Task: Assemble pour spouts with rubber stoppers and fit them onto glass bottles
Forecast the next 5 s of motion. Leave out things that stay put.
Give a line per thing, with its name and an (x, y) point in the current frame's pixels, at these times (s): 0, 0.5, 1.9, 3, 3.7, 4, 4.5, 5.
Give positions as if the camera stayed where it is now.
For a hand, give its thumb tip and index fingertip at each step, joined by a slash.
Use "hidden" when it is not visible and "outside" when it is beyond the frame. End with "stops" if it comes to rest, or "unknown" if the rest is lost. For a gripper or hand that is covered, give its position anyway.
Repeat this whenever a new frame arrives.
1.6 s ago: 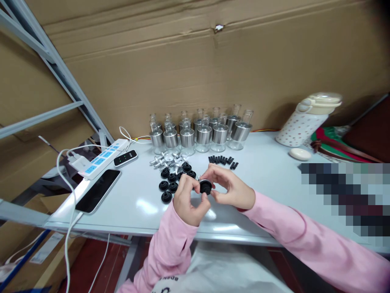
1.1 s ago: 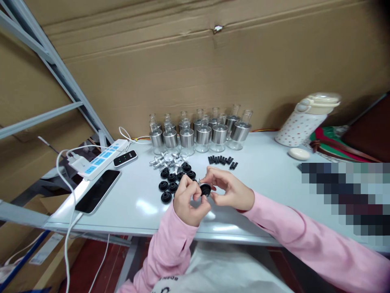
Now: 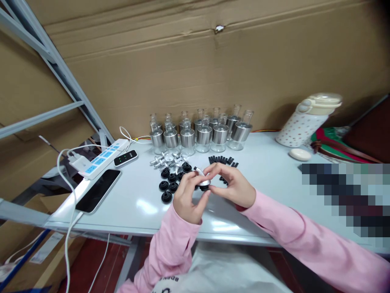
black rubber stopper: (204, 186) (197, 186) hidden (199, 195) (198, 196) (198, 195) (201, 195) (201, 196)
silver pour spout: (202, 177) (199, 175) (204, 189) (206, 187) (205, 188) (204, 188) (208, 188) (208, 189)
left hand: (207, 190)/(208, 180) (199, 191)/(203, 179) (211, 191)/(210, 186) (211, 192)/(209, 182) (206, 190)/(206, 184) (205, 190)/(205, 184) (215, 195)/(209, 182) (218, 196)/(212, 183)
right hand: (208, 186)/(208, 182) (234, 155)/(232, 157) (223, 188)/(222, 188) (216, 187)/(215, 180) (216, 189)/(215, 184) (212, 191)/(213, 181) (215, 183)/(212, 177) (216, 179)/(211, 177)

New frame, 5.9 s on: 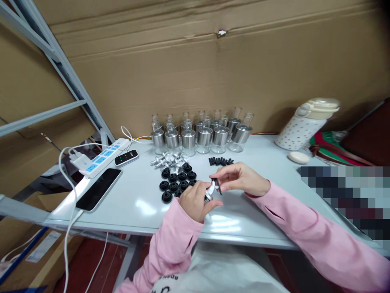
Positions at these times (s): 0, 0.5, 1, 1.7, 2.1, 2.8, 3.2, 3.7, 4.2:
silver pour spout: (210, 190) (212, 192) (214, 196) (218, 202) (223, 208) (222, 205) (222, 204) (222, 204) (214, 187)
black spout flip cap: (219, 186) (221, 189) (220, 191) (229, 197) (232, 206) (230, 205) (228, 205) (229, 204) (224, 186)
right hand: (220, 193)/(212, 178) (223, 196)/(215, 182) (222, 196)/(214, 185) (234, 208)/(221, 196) (239, 214)/(231, 201) (233, 205)/(229, 196) (233, 205)/(227, 197) (232, 203)/(225, 196) (226, 189)/(224, 184)

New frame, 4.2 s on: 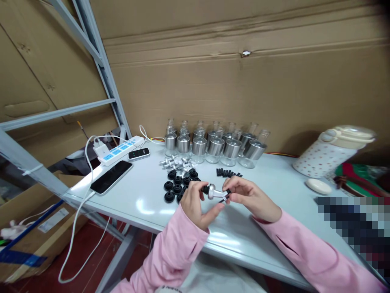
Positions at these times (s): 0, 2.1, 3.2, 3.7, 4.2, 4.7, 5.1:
glass bottle with steel sleeve: (254, 151) (239, 166) (215, 187) (217, 189) (213, 190) (216, 193) (220, 192)
left hand: (223, 205)/(209, 185) (222, 212)/(192, 179) (197, 193)/(223, 204) (197, 197)/(224, 205) (198, 195)/(225, 206) (203, 199)/(230, 211) (204, 200)/(229, 211)
right hand: (229, 198)/(227, 193) (253, 141)/(244, 144) (242, 124)/(251, 122) (246, 118)/(251, 121) (237, 123)/(237, 137) (263, 116)/(248, 144) (262, 120)/(248, 146)

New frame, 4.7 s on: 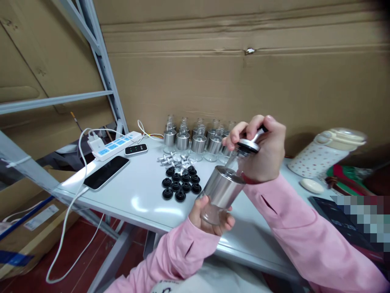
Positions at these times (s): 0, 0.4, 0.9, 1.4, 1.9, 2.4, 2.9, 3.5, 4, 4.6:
black rubber stopper: hidden hidden hidden (255, 153) (230, 146) (250, 145) (291, 115) (268, 135) (264, 134) (264, 134)
silver pour spout: hidden hidden (264, 142) (255, 145) (231, 136) (255, 136) (296, 105) (271, 129) (267, 130) (267, 130)
black spout flip cap: hidden hidden (270, 132) (260, 135) (233, 124) hidden (305, 92) (275, 123) (270, 124) (270, 124)
glass bottle with steel sleeve: (222, 189) (228, 188) (226, 186) (226, 187) (219, 185) (225, 184) (278, 145) (258, 149) (253, 151) (253, 151)
left hand: (204, 196)/(230, 209) (204, 197)/(229, 209) (203, 194)/(225, 205) (206, 193)/(229, 207) (198, 190)/(231, 208) (201, 190)/(231, 218) (208, 191)/(221, 195) (212, 193)/(222, 196) (205, 193)/(212, 197) (201, 192)/(206, 200)
right hand: (273, 110)/(255, 140) (271, 114)/(254, 142) (250, 121)/(242, 143) (238, 125)/(233, 145) (218, 139)/(207, 139) (227, 149)/(214, 148) (267, 120)/(266, 119) (256, 136)/(261, 133) unknown

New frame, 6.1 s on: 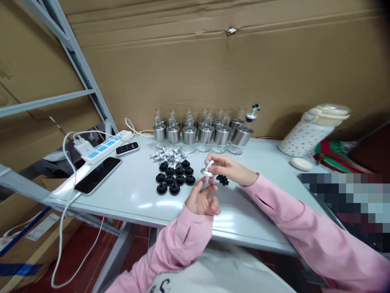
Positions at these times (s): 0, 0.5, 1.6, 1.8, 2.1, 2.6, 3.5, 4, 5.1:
left hand: (202, 179)/(210, 177) (206, 181)/(212, 189) (205, 179)/(212, 190) (206, 180)/(212, 191) (206, 180)/(209, 192) (205, 179)/(209, 192) (204, 178)/(208, 192) (205, 178)/(206, 194) (207, 179)/(205, 198)
right hand: (206, 170)/(208, 166) (206, 175)/(209, 177) (209, 172)/(209, 179) (211, 169)/(210, 175) (217, 169)/(219, 172) (216, 175)/(215, 178) (213, 166)/(209, 165) (214, 168)/(213, 167) (217, 168)/(203, 158)

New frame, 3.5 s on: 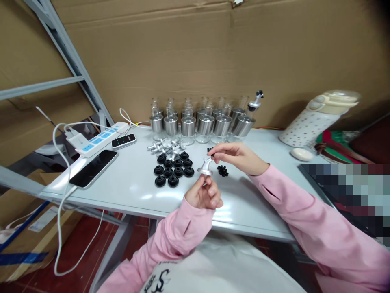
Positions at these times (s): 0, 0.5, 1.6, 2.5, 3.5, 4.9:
silver pour spout: (205, 168) (205, 168) (207, 169) (208, 170) (212, 170) (214, 164)
small black spout plug: (212, 157) (212, 158) (215, 159) (216, 160) (219, 160) (224, 155)
left hand: (204, 170)/(207, 184) (204, 169)/(206, 186) (207, 171)/(204, 190) (206, 172)/(204, 189) (213, 180)/(214, 192) (207, 186)/(206, 180)
right hand: (213, 157)/(208, 156) (214, 159)/(212, 158) (217, 160)/(203, 149) (216, 161)/(202, 141) (219, 161)/(208, 145) (224, 156)/(213, 141)

